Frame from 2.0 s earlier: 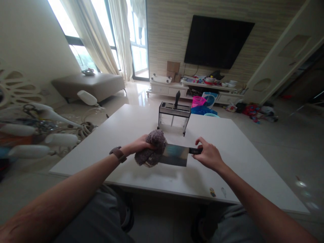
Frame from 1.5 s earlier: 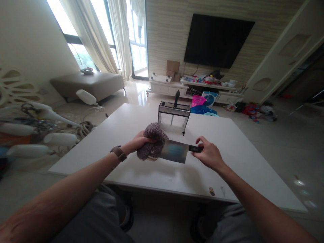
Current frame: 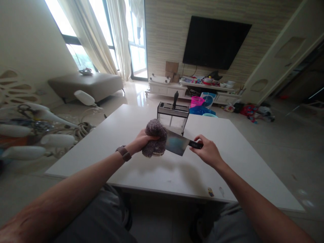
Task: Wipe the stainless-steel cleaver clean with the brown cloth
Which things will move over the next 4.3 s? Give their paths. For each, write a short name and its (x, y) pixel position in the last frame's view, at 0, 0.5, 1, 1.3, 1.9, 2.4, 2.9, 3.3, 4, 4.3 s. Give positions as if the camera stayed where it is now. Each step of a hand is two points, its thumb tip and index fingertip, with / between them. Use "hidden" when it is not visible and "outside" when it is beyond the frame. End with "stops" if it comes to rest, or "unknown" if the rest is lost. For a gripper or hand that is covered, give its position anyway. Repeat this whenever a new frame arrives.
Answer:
stainless-steel cleaver: (177, 143) (174, 141) (177, 142) (177, 142) (173, 136) (170, 135) (172, 136) (173, 131) stops
brown cloth: (155, 138) (153, 134) (156, 134) (156, 134) (151, 130) (158, 133) (154, 134) (165, 140) (162, 138) (165, 141)
left hand: (160, 138)/(158, 132) (158, 132)/(154, 127) (160, 133)/(157, 127) (162, 132)/(158, 127) (155, 126)/(157, 125) (161, 129)/(159, 126) (158, 132)/(156, 127) (169, 135)/(168, 132) (166, 133)/(168, 132) (170, 137)/(169, 134)
right hand: (191, 147)/(194, 143) (189, 148)/(191, 147) (192, 150)/(194, 149) (192, 150)/(193, 149) (183, 147)/(187, 147) (171, 154)/(174, 153) (179, 153)/(180, 152) (176, 156)/(176, 151) (172, 151)/(174, 151) (174, 152)/(176, 152)

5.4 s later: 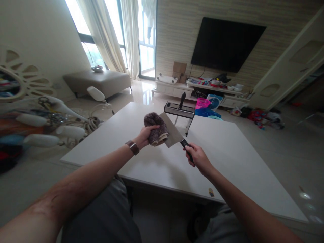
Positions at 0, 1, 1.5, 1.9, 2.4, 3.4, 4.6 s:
stainless-steel cleaver: (174, 134) (178, 148) (177, 149) (181, 155) (184, 155) (176, 144) (179, 129)
brown cloth: (156, 130) (157, 137) (156, 139) (169, 152) (174, 155) (154, 131) (156, 129)
left hand: (161, 128)/(161, 125) (163, 138)/(162, 131) (158, 145)/(165, 135) (162, 157)/(167, 149) (167, 158)/(173, 152) (158, 134)/(157, 125) (160, 125)/(162, 124)
right hand: (184, 146)/(185, 150) (192, 149)/(196, 156) (192, 150)/(195, 154) (189, 156)/(192, 157) (187, 157)/(190, 157) (193, 145)/(194, 150) (193, 141)/(192, 147)

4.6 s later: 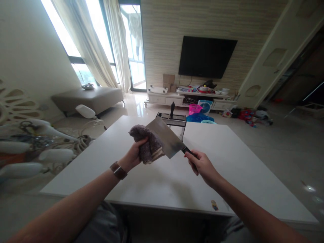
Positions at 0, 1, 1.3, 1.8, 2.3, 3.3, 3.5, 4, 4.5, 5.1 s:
stainless-steel cleaver: (170, 140) (168, 138) (165, 134) (169, 137) (167, 136) (161, 154) (161, 160) (165, 164) stops
brown cloth: (147, 144) (157, 148) (160, 150) (154, 152) (160, 156) (142, 142) (136, 139) (145, 151) stops
left hand: (150, 138)/(153, 137) (160, 142)/(163, 141) (166, 147)/(163, 141) (158, 149)/(156, 142) (167, 154)/(165, 146) (146, 139)/(146, 134) (140, 137)/(139, 132) (150, 153)/(149, 142) stops
right hand: (186, 152)/(185, 158) (176, 157)/(177, 163) (171, 160)/(173, 165) (181, 159)/(181, 163) (175, 160)/(176, 165) (174, 168)/(178, 173) (179, 169)/(184, 175) stops

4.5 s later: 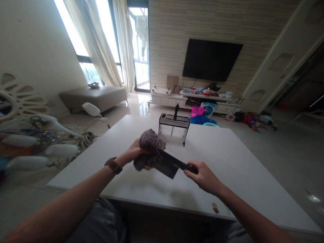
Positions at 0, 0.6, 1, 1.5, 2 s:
stainless-steel cleaver: (168, 164) (168, 165) (168, 165) (168, 165) (179, 152)
left hand: (154, 152)/(154, 141) (154, 152)/(154, 142) (154, 152)/(154, 141) (154, 152)/(154, 142) (159, 149)/(160, 144)
right hand: (184, 171)/(188, 176) (184, 171)/(187, 176) (183, 171)/(186, 176) (184, 171)/(186, 175) (206, 144)/(201, 144)

